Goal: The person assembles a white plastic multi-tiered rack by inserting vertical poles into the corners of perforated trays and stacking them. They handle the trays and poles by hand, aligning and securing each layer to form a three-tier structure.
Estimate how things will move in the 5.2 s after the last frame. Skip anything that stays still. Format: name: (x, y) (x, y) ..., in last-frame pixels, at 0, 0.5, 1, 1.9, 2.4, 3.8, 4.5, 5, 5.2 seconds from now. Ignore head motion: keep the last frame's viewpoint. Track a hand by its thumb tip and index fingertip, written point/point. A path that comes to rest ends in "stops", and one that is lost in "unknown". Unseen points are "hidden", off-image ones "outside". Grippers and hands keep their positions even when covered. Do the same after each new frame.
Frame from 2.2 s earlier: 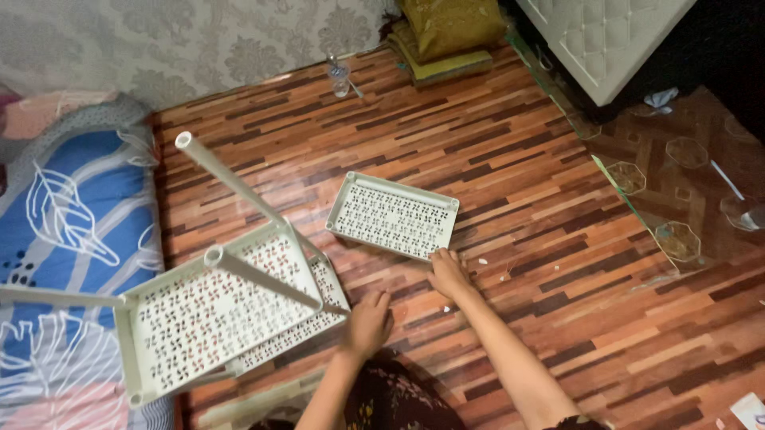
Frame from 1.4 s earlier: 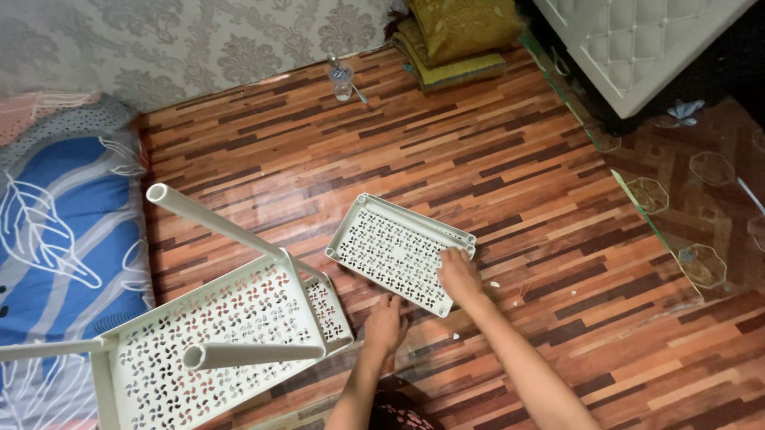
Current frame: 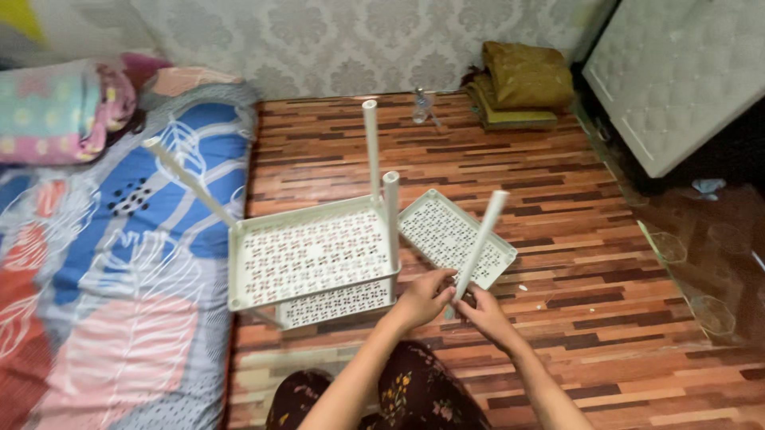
white plastic pole: (479, 247) (398, 261) (369, 232) (361, 250) (306, 291) (315, 301) (305, 306) (290, 318) (281, 320)
partly assembled white plastic rack: (313, 253) (325, 251) (319, 244) (338, 238) stops
left hand: (454, 291)/(455, 272) (306, 295)/(294, 286) (305, 304)/(301, 302) (323, 279)/(319, 272) (324, 283)/(319, 266) stops
right hand: (455, 301)/(451, 291) (392, 290)/(393, 280) (375, 266)/(377, 258) (365, 283)/(364, 266) (336, 311)/(335, 290) (322, 288)/(339, 311) (325, 277)/(329, 301) (320, 288)/(331, 300) (311, 272)/(325, 291)

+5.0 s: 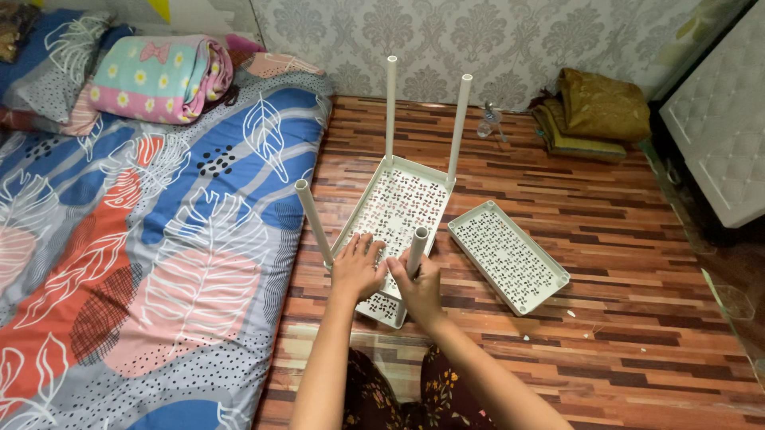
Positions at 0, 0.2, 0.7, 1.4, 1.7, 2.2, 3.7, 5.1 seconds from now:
right hand: (392, 259)/(400, 272) (392, 240)/(401, 261) (392, 249)/(405, 269) (394, 261)/(394, 284) (389, 273)/(395, 289) (400, 239)/(409, 259) (387, 274)/(402, 292) (401, 232)/(417, 256)

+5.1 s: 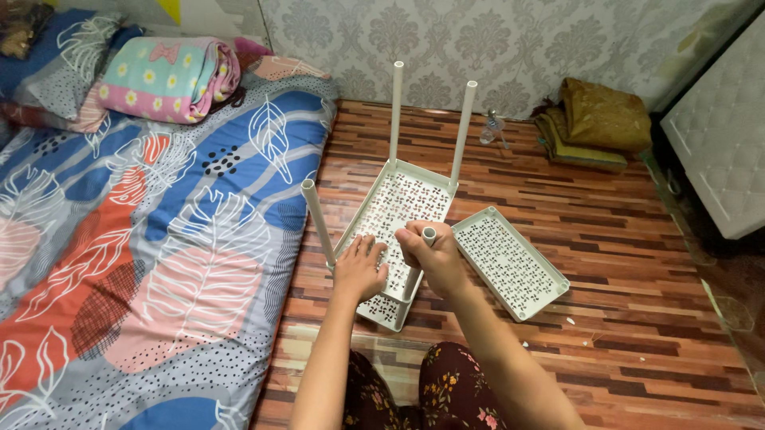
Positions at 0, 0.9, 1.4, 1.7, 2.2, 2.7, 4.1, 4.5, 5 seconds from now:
white plastic pole: (421, 257) (420, 259) (419, 255) (419, 253) (421, 253) (422, 256) (487, 193) (499, 217) (510, 219)
partly assembled white plastic rack: (396, 225) (396, 225) (395, 222) (395, 223) (395, 225) (394, 229) (386, 241) (395, 244) (391, 237)
left hand: (385, 265)/(383, 245) (385, 264)/(383, 246) (386, 264)/(384, 245) (386, 265)/(384, 246) (385, 265)/(384, 246) (407, 277)/(411, 266) (331, 249)/(337, 257) (328, 243)/(337, 252) (321, 242)/(331, 256)
right hand: (402, 233)/(418, 257) (395, 263)/(401, 288) (391, 262)/(401, 278) (405, 220)/(408, 249) (401, 234)/(426, 255) (394, 256)/(406, 275) (464, 196)/(467, 216) (477, 218)/(473, 241) (477, 221)/(484, 246)

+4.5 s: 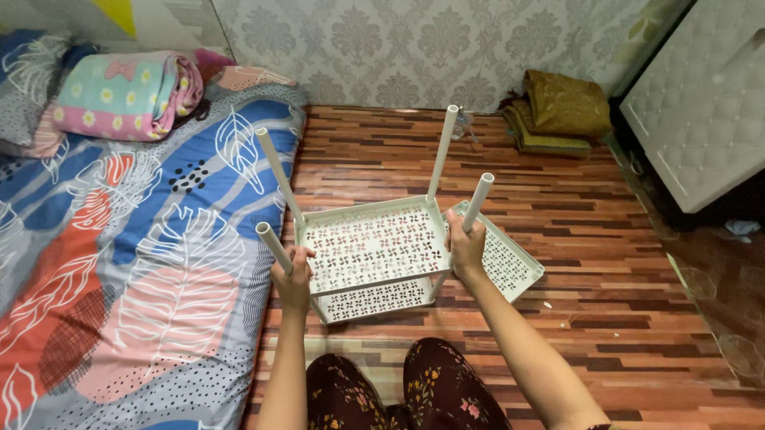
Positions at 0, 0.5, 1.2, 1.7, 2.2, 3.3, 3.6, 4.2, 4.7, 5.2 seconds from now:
left hand: (302, 249)/(312, 258) (296, 248)/(308, 261) (295, 248)/(305, 268) (295, 249)/(303, 272) (294, 250)/(304, 264) (294, 251)/(304, 272) stops
right hand: (451, 212)/(450, 236) (452, 215)/(461, 240) (446, 215)/(449, 235) (444, 223)/(447, 246) (450, 205)/(452, 211) (446, 211)/(454, 231) (441, 225)/(446, 246) (440, 230)/(447, 252) (463, 174)/(469, 199) (470, 174)/(483, 199)

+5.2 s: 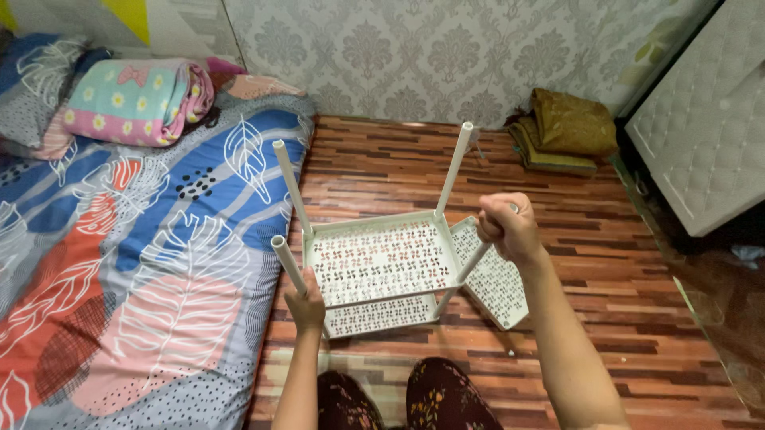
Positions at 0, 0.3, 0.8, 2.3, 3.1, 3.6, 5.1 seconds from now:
white plastic pole: (485, 244) (487, 244) (485, 244) (490, 243) (489, 231) (486, 241) (464, 227)
partly assembled white plastic rack: (380, 259) (381, 258) (380, 260) (381, 261) (383, 257) (384, 260) (375, 240)
left hand: (308, 270)/(315, 292) (313, 265)/(314, 275) (295, 216)/(295, 256) (303, 258)/(314, 287) (314, 259)/(314, 266) (291, 230)/(304, 256) (366, 269)/(373, 270)
right hand: (487, 198)/(500, 223) (485, 204)/(497, 225) (479, 208)/(490, 228) (464, 246)/(458, 270) (460, 244)/(463, 246) (480, 204)/(484, 228) (494, 331)/(494, 327)

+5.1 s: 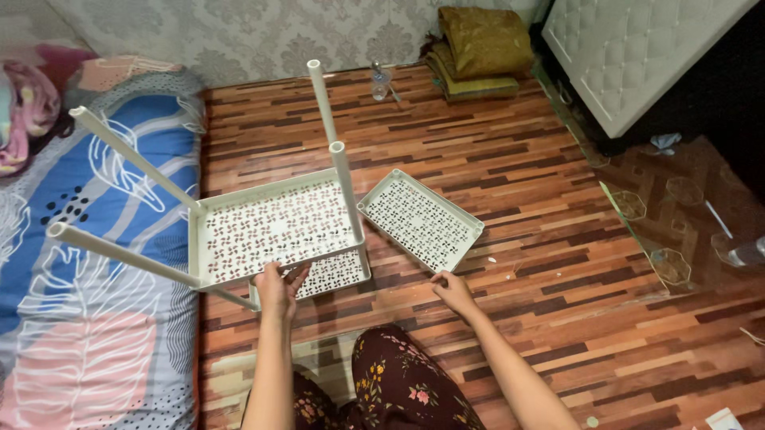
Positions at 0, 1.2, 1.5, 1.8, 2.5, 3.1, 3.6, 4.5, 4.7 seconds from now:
white perforated plastic tray: (420, 222) (425, 214) (437, 217) (463, 224) (519, 179) (328, 121) (131, 34) (116, 74) (123, 82)
left hand: (276, 261)/(285, 259) (398, 253)/(401, 258) (398, 249)/(392, 247) (396, 232)/(390, 233) (447, 187)/(428, 162) (184, 163)/(169, 140) (52, 172)/(46, 147) (126, 279)/(123, 260) (137, 286)/(132, 268)
right hand: (432, 286)/(432, 281) (453, 271)/(461, 266) (473, 279)/(479, 272) (508, 290)/(514, 281) (572, 257)/(570, 243) (486, 157)/(482, 147) (404, 125)/(409, 106) (339, 174)/(348, 157) (344, 175)/(354, 160)

